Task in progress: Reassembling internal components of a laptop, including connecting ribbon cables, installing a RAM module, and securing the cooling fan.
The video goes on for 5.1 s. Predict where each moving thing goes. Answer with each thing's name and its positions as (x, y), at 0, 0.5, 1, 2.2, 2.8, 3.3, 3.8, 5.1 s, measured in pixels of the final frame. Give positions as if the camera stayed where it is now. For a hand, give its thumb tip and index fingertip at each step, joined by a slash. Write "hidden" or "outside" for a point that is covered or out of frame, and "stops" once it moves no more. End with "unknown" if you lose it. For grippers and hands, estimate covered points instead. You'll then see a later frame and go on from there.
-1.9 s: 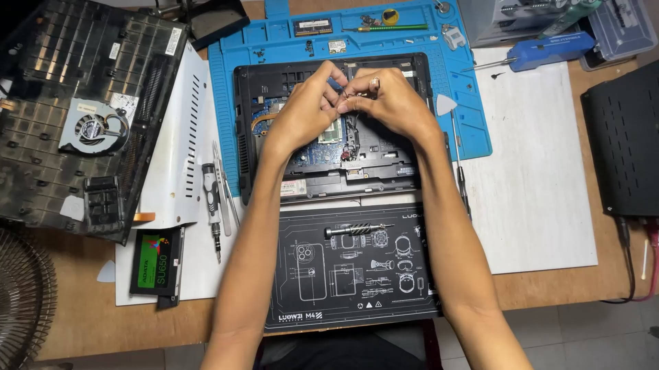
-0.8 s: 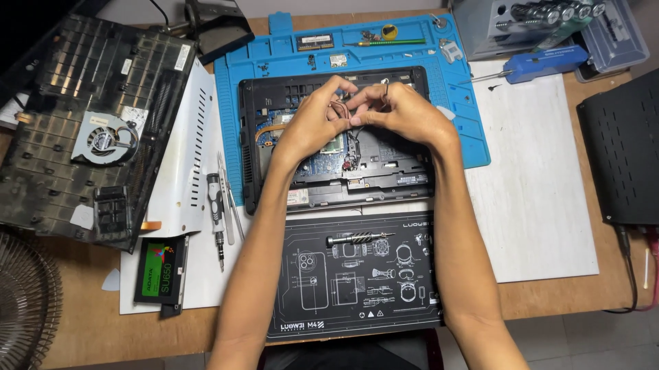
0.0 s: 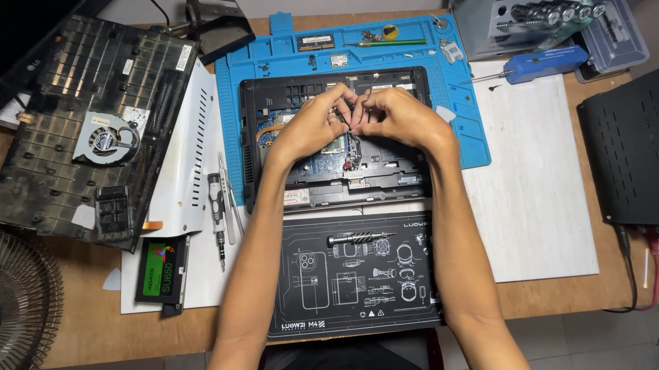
left hand: (344, 129)/(358, 104) (345, 130)/(352, 80) (346, 137)/(349, 81) (346, 135)/(348, 80) (347, 145)/(354, 136) (351, 144)/(354, 139) (351, 146)/(358, 137) (351, 145)/(350, 146)

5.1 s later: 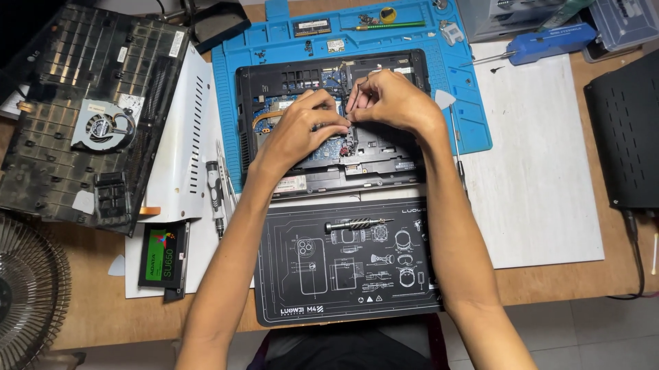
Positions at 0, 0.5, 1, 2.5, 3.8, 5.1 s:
thin black antenna cable: (348, 109) (350, 108) (348, 104) (343, 95) stops
left hand: (346, 128)/(345, 129) (350, 129)/(350, 123) (349, 131)/(351, 123) (340, 117)/(347, 110) stops
right hand: (348, 121)/(355, 114) (364, 112)/(355, 113) (353, 110)/(357, 115) (347, 90)/(342, 91) (349, 90)/(349, 93) (337, 95)/(342, 97)

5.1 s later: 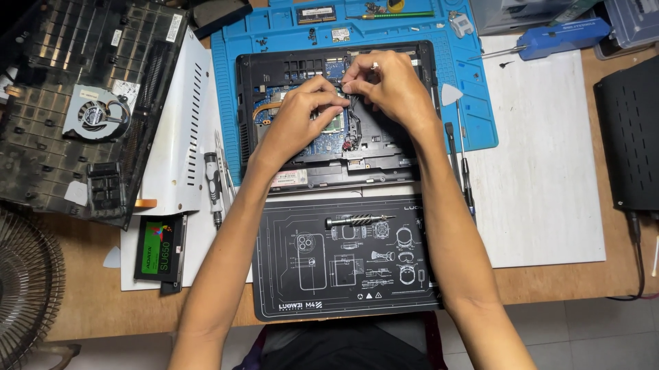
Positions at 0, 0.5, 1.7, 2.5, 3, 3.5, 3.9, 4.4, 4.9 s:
thin black antenna cable: (345, 89) (347, 86) (350, 82) (350, 86) (345, 90) (349, 84) (350, 86) (347, 78) (345, 69)
left hand: (343, 110)/(351, 103) (343, 110)/(351, 103) (342, 108)/(352, 102) (342, 110)/(352, 107) (345, 114)/(355, 109) (341, 111)/(355, 99) (342, 110)/(352, 97) (340, 107)/(351, 102) (346, 74)/(337, 77)
right hand: (341, 86)/(346, 88) (345, 84)/(349, 82) (348, 71)/(354, 67) (349, 85)/(351, 62) (343, 87)/(349, 77) (352, 83)/(353, 76) (349, 91)/(354, 82) (351, 64)/(347, 62) (349, 64)/(346, 56)

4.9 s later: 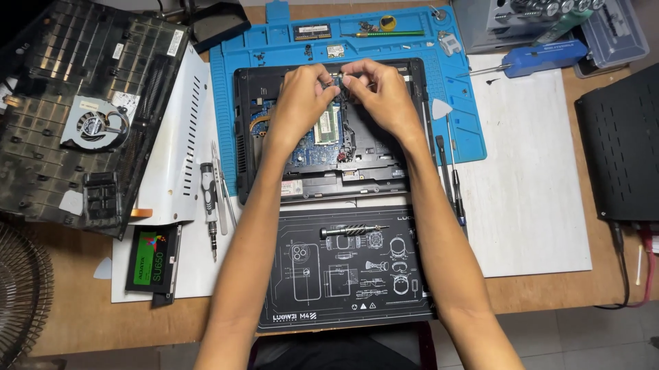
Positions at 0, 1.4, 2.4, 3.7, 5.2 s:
left hand: (341, 88)/(333, 91) (338, 90)/(334, 96) (338, 89)/(336, 78) (330, 90)/(326, 100) (338, 85)/(336, 87)
right hand: (344, 79)/(341, 71) (345, 93)/(345, 93) (343, 93)/(344, 90) (341, 95)/(342, 89) (348, 94)/(347, 84)

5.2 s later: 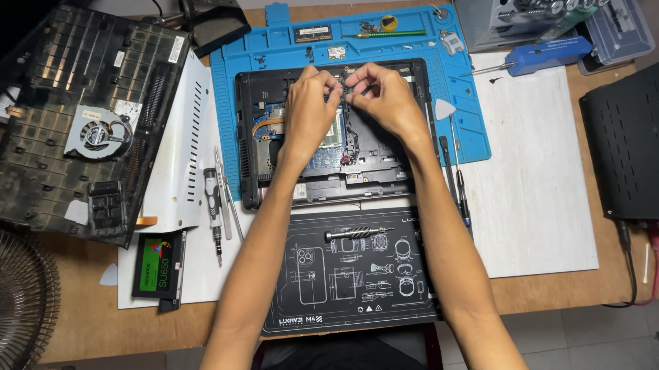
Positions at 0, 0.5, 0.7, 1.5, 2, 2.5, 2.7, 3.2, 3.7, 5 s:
left hand: (339, 88)/(337, 90) (338, 90)/(335, 93) (339, 89)/(334, 96) (333, 93)/(329, 99) (337, 93)/(332, 98) (333, 90)/(332, 98) (330, 97)/(330, 101) (332, 95)/(330, 101) (329, 98)/(330, 105) (331, 100)/(327, 96)
right hand: (349, 96)/(348, 87) (346, 94)/(347, 87) (347, 97)/(347, 87) (342, 91)/(345, 86) (337, 82)/(330, 83) (341, 89)/(341, 87) (339, 89)/(339, 88) (334, 91)/(338, 91) (335, 86)/(339, 84) (341, 85)/(340, 83)

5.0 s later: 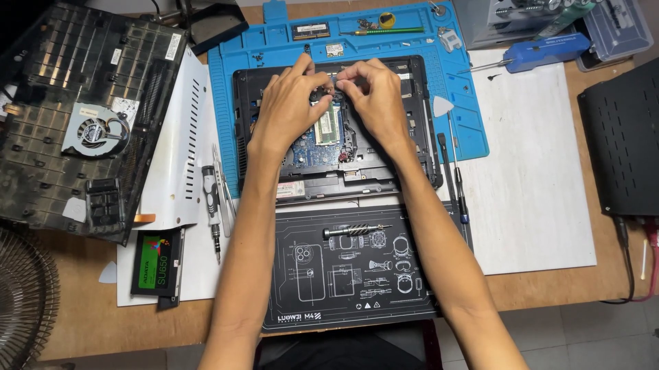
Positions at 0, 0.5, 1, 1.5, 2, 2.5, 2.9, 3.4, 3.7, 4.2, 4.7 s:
left hand: (329, 98)/(325, 94) (330, 95)/(326, 96) (331, 92)/(327, 89) (339, 92)/(339, 86) (337, 95)/(342, 89) (333, 94)/(340, 89) (333, 93)/(341, 92) (333, 93)/(342, 93) (334, 94)/(341, 92) (346, 82)/(345, 70) (351, 78)/(348, 79)
right hand: (339, 83)/(338, 81) (349, 74)/(347, 76) (348, 76)/(347, 73) (354, 75)/(353, 81) (344, 79)/(347, 79) (344, 87)/(345, 82) (344, 80)/(342, 77) (345, 81)/(342, 80) (349, 77)/(338, 72) (374, 62)/(365, 61) (385, 54)/(378, 51)

